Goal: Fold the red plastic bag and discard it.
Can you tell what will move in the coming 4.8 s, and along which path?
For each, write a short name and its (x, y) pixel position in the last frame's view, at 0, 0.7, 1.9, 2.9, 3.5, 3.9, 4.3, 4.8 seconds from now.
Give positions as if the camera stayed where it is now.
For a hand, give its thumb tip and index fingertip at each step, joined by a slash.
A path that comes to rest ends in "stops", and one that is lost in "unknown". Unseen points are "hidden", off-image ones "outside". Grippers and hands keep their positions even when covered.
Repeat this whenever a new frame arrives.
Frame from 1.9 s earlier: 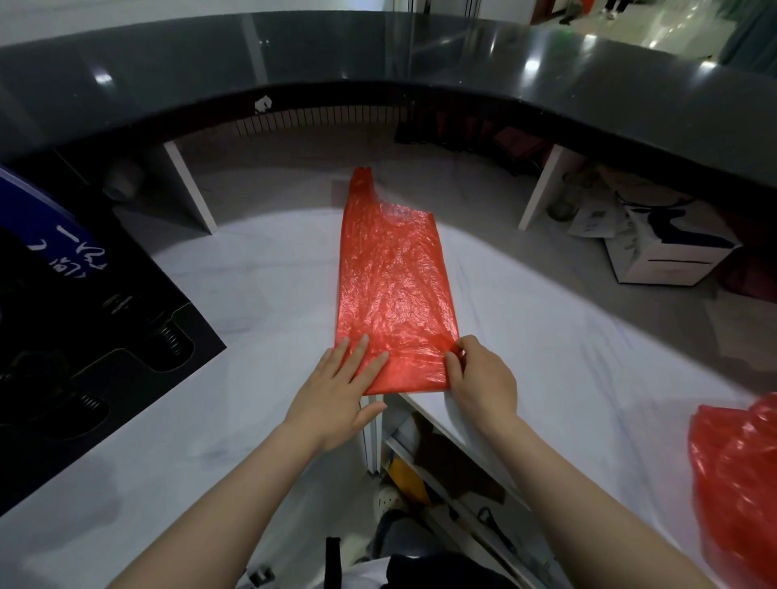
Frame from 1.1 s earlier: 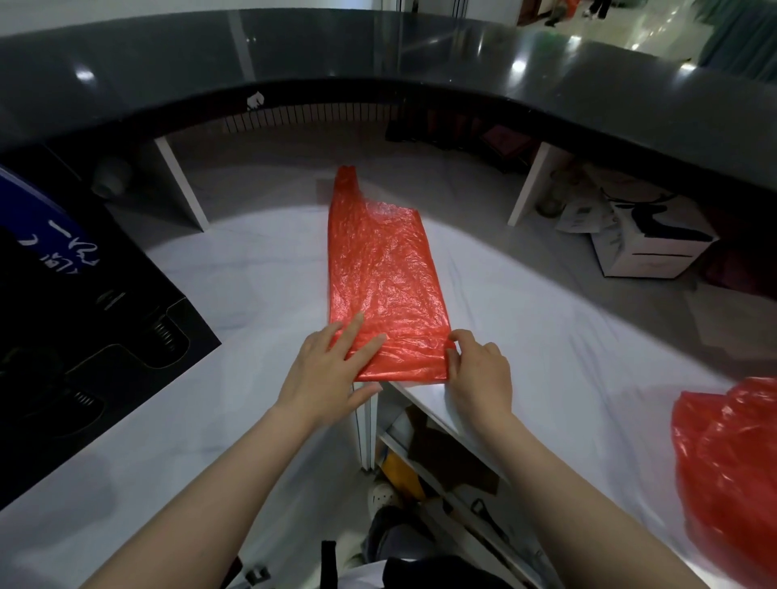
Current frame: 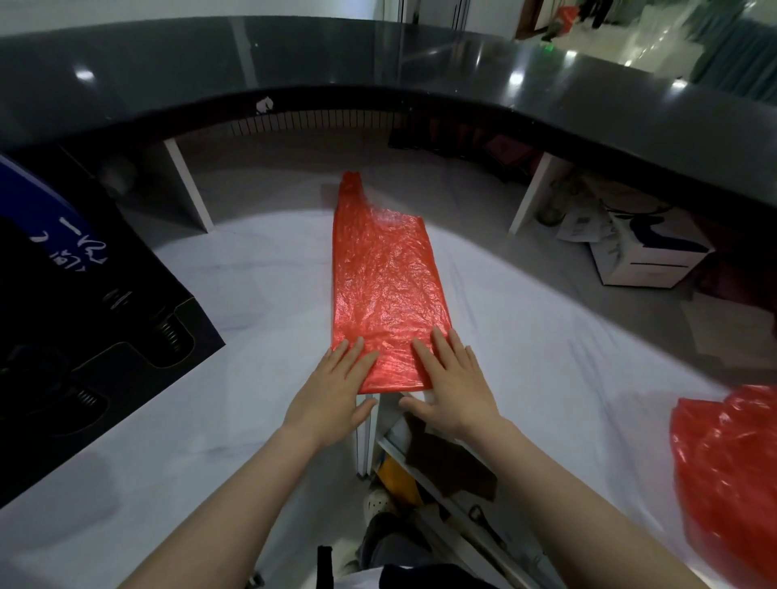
red plastic bag: (387, 291) (400, 292) (415, 304) (428, 308) (431, 306) (435, 304) (427, 308) (426, 311)
left hand: (381, 395)/(376, 340) (343, 358)/(341, 347) (355, 364)/(360, 338) (416, 383)/(422, 334) (397, 389)/(410, 335) (374, 353)/(377, 341) (365, 339)/(361, 328) (381, 355)/(385, 315)
right hand: (398, 396)/(417, 333) (451, 358)/(442, 366) (453, 349)/(467, 321) (477, 371)/(476, 350) (422, 389)/(444, 339) (463, 370)/(460, 367) (481, 363)/(481, 353) (481, 362)/(486, 338)

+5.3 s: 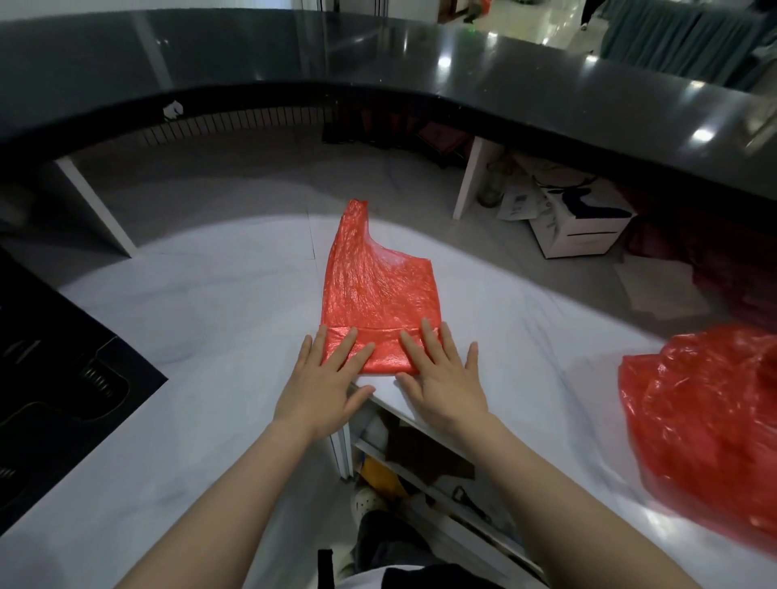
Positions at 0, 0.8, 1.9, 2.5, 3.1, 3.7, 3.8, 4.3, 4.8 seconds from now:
red plastic bag: (380, 306) (379, 316) (383, 323) (382, 328) (384, 325) (394, 330) (396, 330) (393, 333) (393, 313)
left hand: (375, 384)/(369, 335) (330, 358)/(323, 333) (367, 361)/(370, 325) (365, 377)/(360, 331) (335, 330)/(333, 318) (391, 350)/(389, 309) (392, 352)/(387, 309) (375, 356)/(379, 307) (349, 312)/(342, 301)
right hand: (397, 369)/(407, 326) (441, 363)/(431, 361) (429, 359)/(429, 317) (410, 369)/(414, 328) (442, 339)/(442, 342) (437, 344)/(448, 305) (417, 350)/(423, 306) (417, 355)/(417, 316) (445, 311)/(447, 306)

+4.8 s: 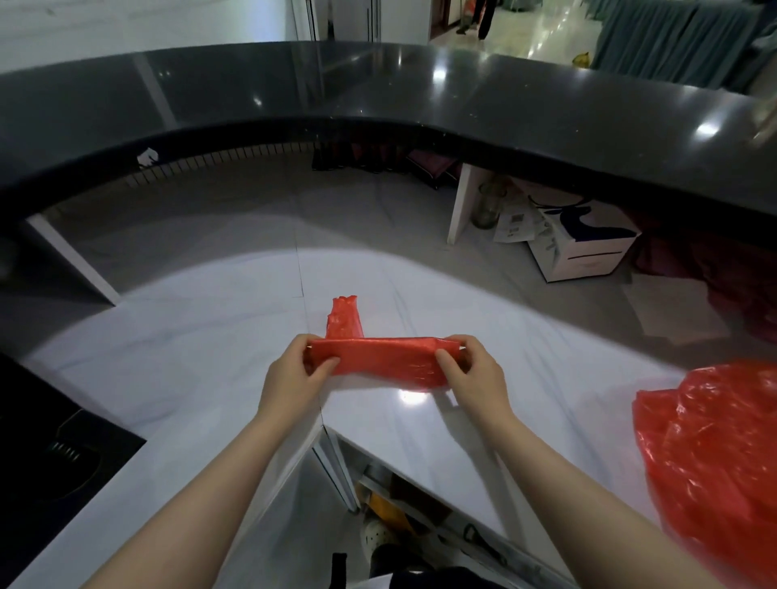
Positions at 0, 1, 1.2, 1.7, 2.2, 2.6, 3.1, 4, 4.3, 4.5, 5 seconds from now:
red plastic bag: (382, 357) (381, 322) stops
red plastic bag: (716, 465) (716, 465) (716, 465) (716, 465) (716, 465) (716, 465) outside outside outside outside (674, 418)
left hand: (337, 356)/(329, 346) (371, 328)/(371, 297) (374, 325)/(369, 294) (375, 306)/(362, 264) (437, 283)/(443, 225) (605, 425)/(628, 367) (692, 462)/(699, 408) outside outside (658, 399)/(658, 416) (556, 410)/(538, 368)
right hand: (439, 351)/(441, 344) (409, 312)/(405, 288) (378, 330)/(377, 293) (382, 319)/(378, 285) (491, 285)/(487, 262) outside (764, 473)/(757, 460) outside outside outside outside

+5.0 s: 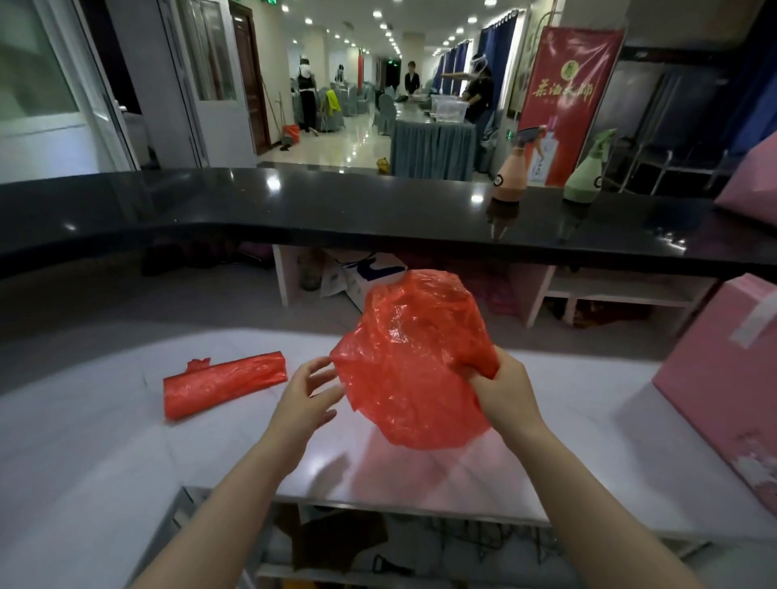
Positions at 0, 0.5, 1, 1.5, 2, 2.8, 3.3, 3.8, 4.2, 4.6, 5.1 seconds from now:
red plastic bag: (415, 359) (469, 375) (471, 383) (484, 406) (479, 401) (483, 425) (483, 425) (470, 383) (473, 371) (461, 364) (427, 383)
left hand: (347, 379)/(334, 359) (388, 406)/(391, 400) (308, 403)/(315, 388) (327, 447)/(321, 422) (355, 467)/(326, 427) (374, 407)/(380, 400) (397, 333)/(405, 325) (427, 320)/(437, 322) (439, 290)/(441, 284) (387, 278)/(392, 278) (338, 277)/(340, 278)
right hand: (460, 365)/(458, 355) (540, 398)/(535, 391) (695, 450)/(689, 444) (704, 473)/(706, 466) (675, 490)/(678, 476) (593, 388)/(585, 385) (505, 297)/(508, 308) (489, 272)/(485, 281) (476, 280)/(487, 276) (511, 270)/(508, 277) (545, 313)/(539, 306)

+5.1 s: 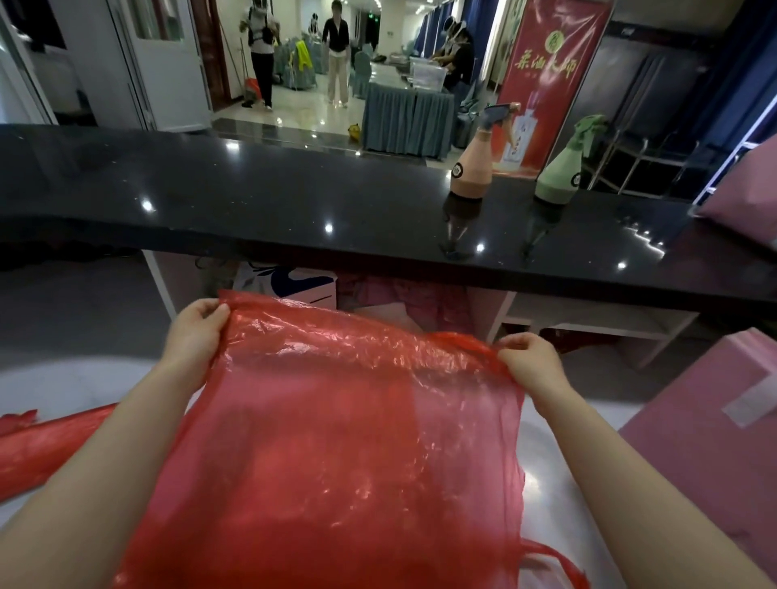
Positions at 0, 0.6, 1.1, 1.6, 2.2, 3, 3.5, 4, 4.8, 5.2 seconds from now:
red plastic bag: (340, 449) (310, 453) (301, 458) (310, 470) (328, 476) (348, 490) (356, 492) (366, 489) (396, 485) (406, 479)
left hand: (224, 301)/(231, 301) (193, 323)/(202, 323) (166, 339)/(173, 339) (171, 339)/(178, 346) (193, 330)/(196, 334) (288, 427)/(283, 374) (271, 428)/(264, 387) (282, 455)/(271, 398) (306, 525)/(299, 456) (306, 522)/(300, 456)
right hand: (499, 356)/(493, 345) (466, 336)/(458, 353) (498, 371)/(497, 349) (513, 377)/(514, 370) (529, 385)/(547, 367) (402, 412)/(417, 376) (387, 403)/(402, 359) (356, 430)/(379, 390) (361, 426)/(371, 386) (269, 397)/(258, 373)

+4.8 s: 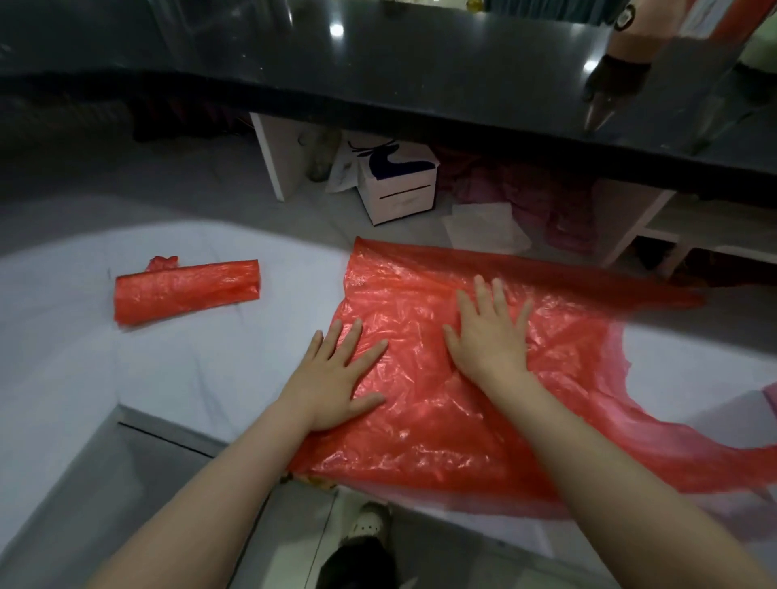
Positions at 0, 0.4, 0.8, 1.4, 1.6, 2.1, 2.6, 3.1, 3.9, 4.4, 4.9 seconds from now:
red plastic bag: (474, 383) (481, 378) (480, 367) (481, 370) (489, 388) (516, 429) (506, 400) (522, 395) (532, 389) (469, 372) (445, 375)
left hand: (385, 393)/(384, 334) (385, 391)/(385, 334) (386, 387)/(385, 332) (384, 386)/(372, 321) (382, 387)/(365, 321) (424, 550)/(403, 440) (354, 473)/(365, 412) (299, 409)/(302, 387) (358, 420)/(361, 423) (282, 419)/(287, 417) (358, 420)/(352, 376)
right hand: (446, 320)/(462, 284) (360, 278)/(352, 255) (357, 277)/(357, 251) (547, 370)/(563, 330) (564, 421)/(567, 369) (569, 566)/(575, 482) (673, 523)/(662, 484) (671, 492)/(663, 461) (549, 446)/(523, 422) (652, 452)/(639, 448) (609, 493)/(606, 455)

